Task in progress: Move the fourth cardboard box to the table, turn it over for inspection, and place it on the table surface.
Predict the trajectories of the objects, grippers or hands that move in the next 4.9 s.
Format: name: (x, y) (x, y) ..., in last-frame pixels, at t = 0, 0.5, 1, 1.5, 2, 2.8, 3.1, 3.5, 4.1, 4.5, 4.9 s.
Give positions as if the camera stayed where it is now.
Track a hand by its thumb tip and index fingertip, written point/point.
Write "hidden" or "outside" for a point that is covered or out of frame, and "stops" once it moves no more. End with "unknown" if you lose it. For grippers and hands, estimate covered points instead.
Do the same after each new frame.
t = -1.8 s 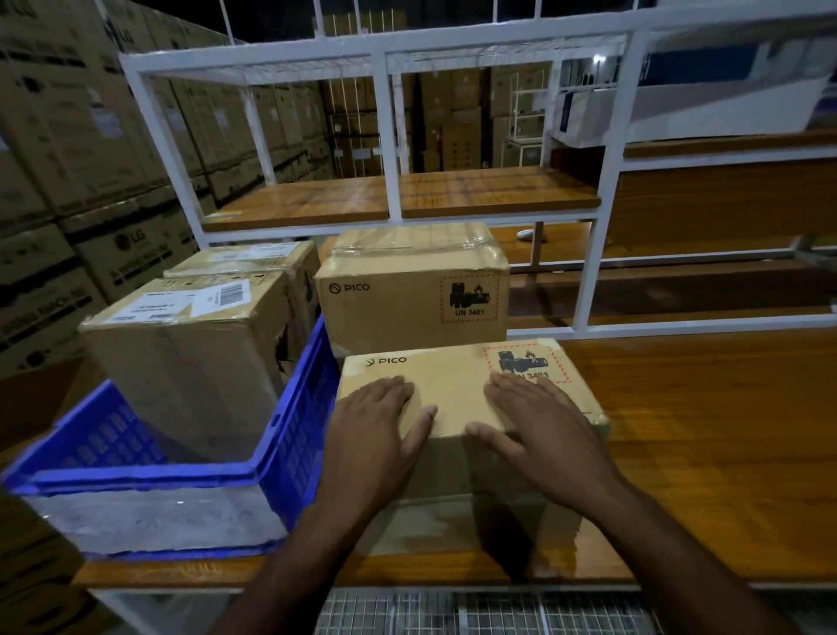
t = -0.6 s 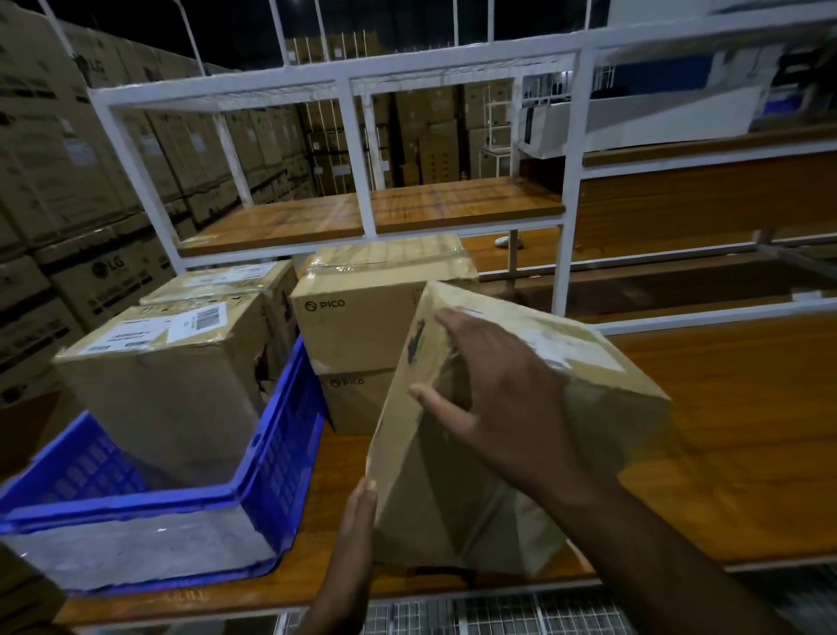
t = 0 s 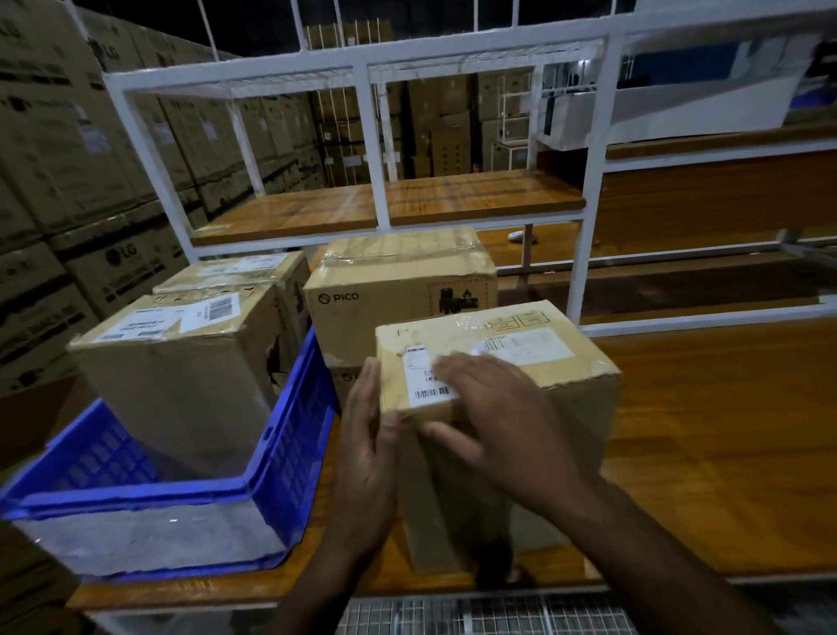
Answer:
PICO cardboard box with torn labels: (494, 426) (490, 422) (491, 418) (495, 425) (508, 404) (492, 494) (493, 492) (492, 493) (500, 443) (493, 443) (494, 441)
right hand: (420, 424)/(427, 356) (494, 416)/(507, 359) (498, 411)/(508, 359) (567, 341)/(582, 311) (595, 417)/(616, 352) (574, 574)/(562, 485) (566, 564)/(560, 488) (540, 451)/(539, 437) (569, 476)/(618, 382) (553, 469)/(610, 380) (524, 435)/(522, 349)

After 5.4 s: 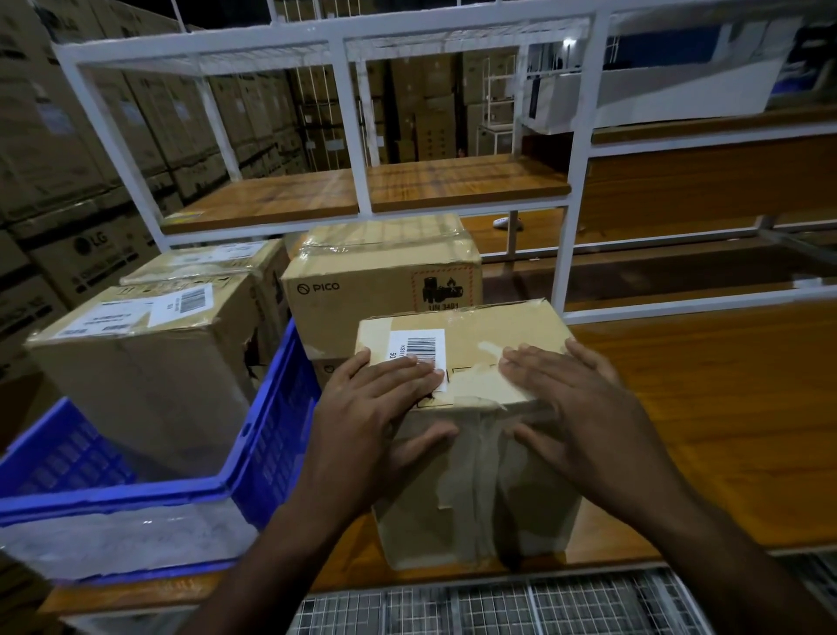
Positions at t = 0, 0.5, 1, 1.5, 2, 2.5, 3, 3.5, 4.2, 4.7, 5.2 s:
PICO cardboard box with torn labels: (471, 426) (467, 426) (499, 423) (543, 431) (518, 420) (578, 383) (597, 385) (575, 382) (546, 348) (540, 343) (543, 341)
left hand: (456, 416)/(441, 368) (419, 424)/(387, 344) (490, 383)/(449, 328) (544, 364)/(507, 340) (516, 352)/(487, 333) (524, 361)/(503, 343) (528, 378)/(508, 360) (524, 365)/(499, 360) (543, 359)/(520, 338) (556, 368)/(542, 328) (568, 366)/(547, 317)
right hand: (506, 433)/(501, 360) (522, 533)/(557, 463) (589, 486)/(591, 455) (700, 440)/(696, 406) (640, 502)/(629, 504) (701, 420)/(724, 405) (696, 355)/(715, 337) (695, 337)/(697, 340) (663, 317)/(652, 318) (634, 330)/(638, 311) (595, 334)/(582, 318)

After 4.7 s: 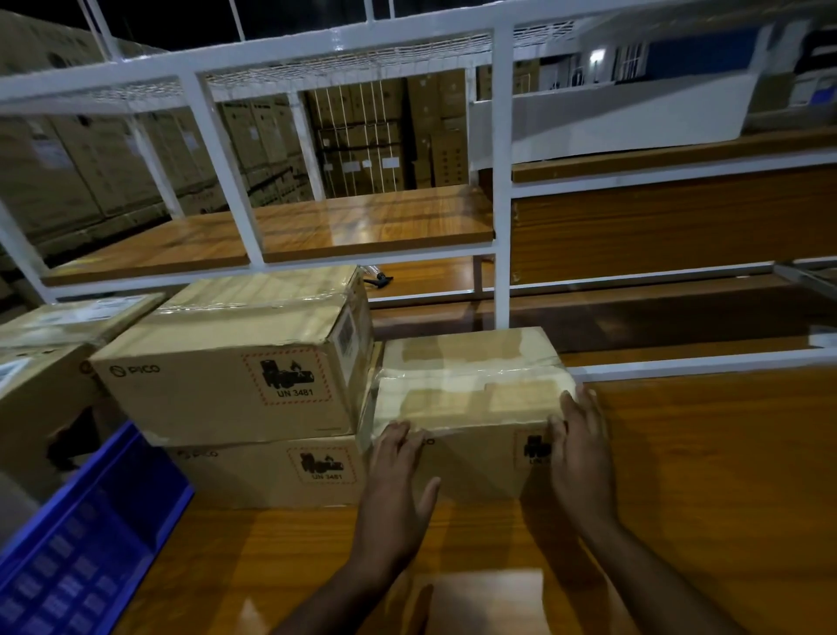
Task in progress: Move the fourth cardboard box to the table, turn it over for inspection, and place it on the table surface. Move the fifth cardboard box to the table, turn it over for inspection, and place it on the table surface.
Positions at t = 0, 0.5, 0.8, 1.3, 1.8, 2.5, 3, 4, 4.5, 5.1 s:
left hand: (440, 474)/(425, 421) (460, 471)/(436, 405) (456, 474)/(435, 405) (383, 505)/(365, 457) outside unknown
right hand: (554, 423)/(564, 396) (492, 432)/(491, 402) (487, 436)/(492, 405) (377, 495)/(372, 458) outside outside outside outside outside outside

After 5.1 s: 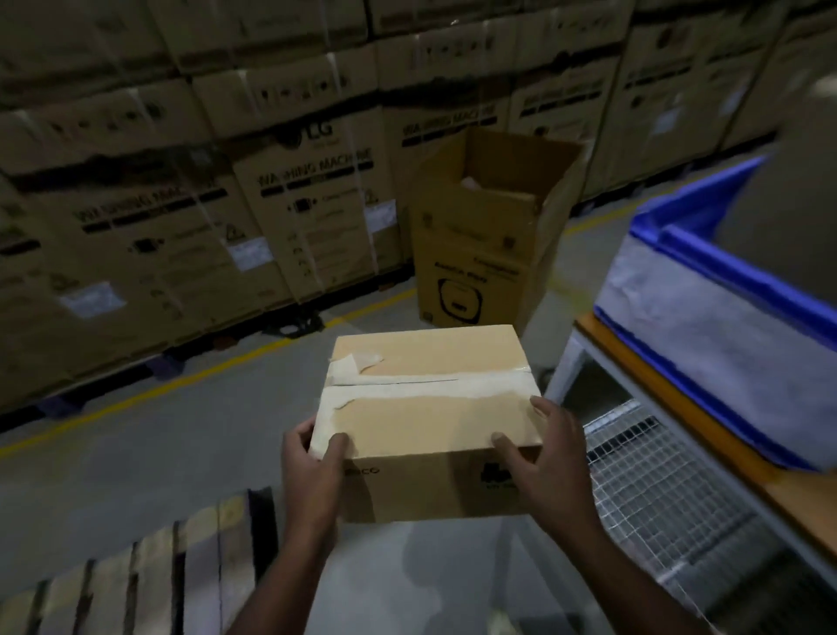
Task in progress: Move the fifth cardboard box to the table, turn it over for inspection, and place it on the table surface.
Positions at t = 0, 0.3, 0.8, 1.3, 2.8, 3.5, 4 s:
PICO cardboard box with peeling tape: (432, 422) (502, 469) outside outside outside outside outside
left hand: (341, 436)/(320, 417) (380, 444)/(367, 406) (737, 600)/(725, 547) outside outside outside outside
right hand: (495, 436)/(532, 396) (586, 576)/(690, 511) outside unknown

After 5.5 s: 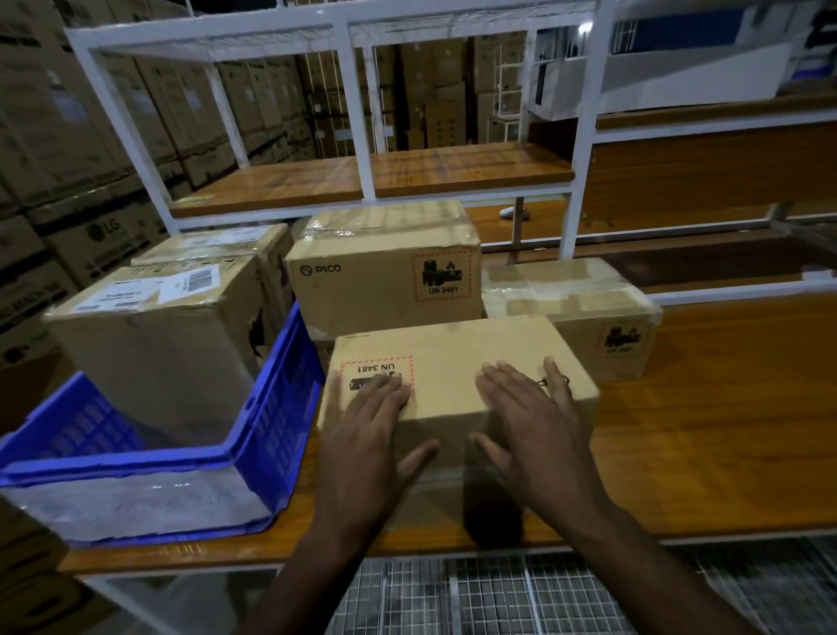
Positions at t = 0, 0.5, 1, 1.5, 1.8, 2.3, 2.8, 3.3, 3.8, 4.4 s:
PICO cardboard box with peeling tape: (458, 416) (457, 409) (454, 409) (454, 408) (454, 412) (456, 399) (459, 434) (451, 428) stops
left hand: (443, 439)/(411, 384) (456, 423)/(446, 349) (426, 430)/(391, 348) (427, 427)/(380, 348) (376, 375)/(322, 348) (389, 450)/(310, 385) (406, 490)/(328, 407) (442, 491)/(415, 430) (447, 483)/(421, 425) (441, 408)/(412, 373)
right hand: (470, 439)/(479, 374) (442, 420)/(438, 345) (475, 424)/(505, 336) (478, 423)/(506, 338) (520, 365)/(538, 345) (546, 427)/(594, 344) (534, 486)/(604, 396) (491, 499)/(494, 423) (476, 500)/(480, 425) (465, 398)/(485, 362)

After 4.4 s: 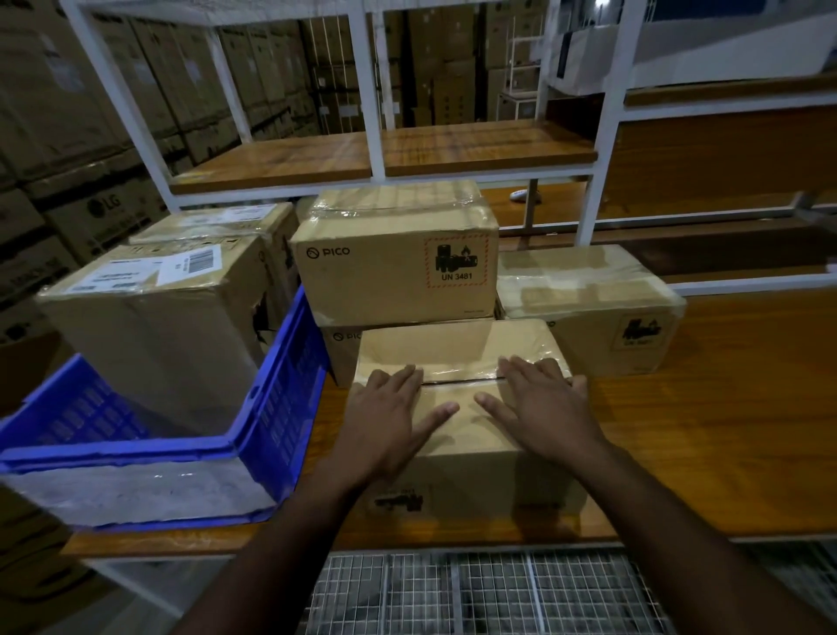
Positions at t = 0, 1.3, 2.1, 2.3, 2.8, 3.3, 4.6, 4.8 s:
PICO cardboard box with peeling tape: (464, 419) (466, 435) (470, 421) (477, 412) (478, 407) (476, 406) (531, 387) (486, 398)
left hand: (455, 403)/(423, 364) (406, 424)/(316, 370) (432, 448)/(360, 372) (450, 439)/(414, 378) (466, 431)/(435, 363) (462, 425)/(424, 367) (438, 456)/(393, 433) (443, 444)/(404, 405)
right hand: (479, 392)/(500, 354) (522, 414)/(611, 336) (521, 446)/(568, 365) (491, 450)/(508, 373) (479, 433)/(491, 368) (481, 430)/(502, 360) (517, 343)/(529, 272) (456, 394)/(441, 332)

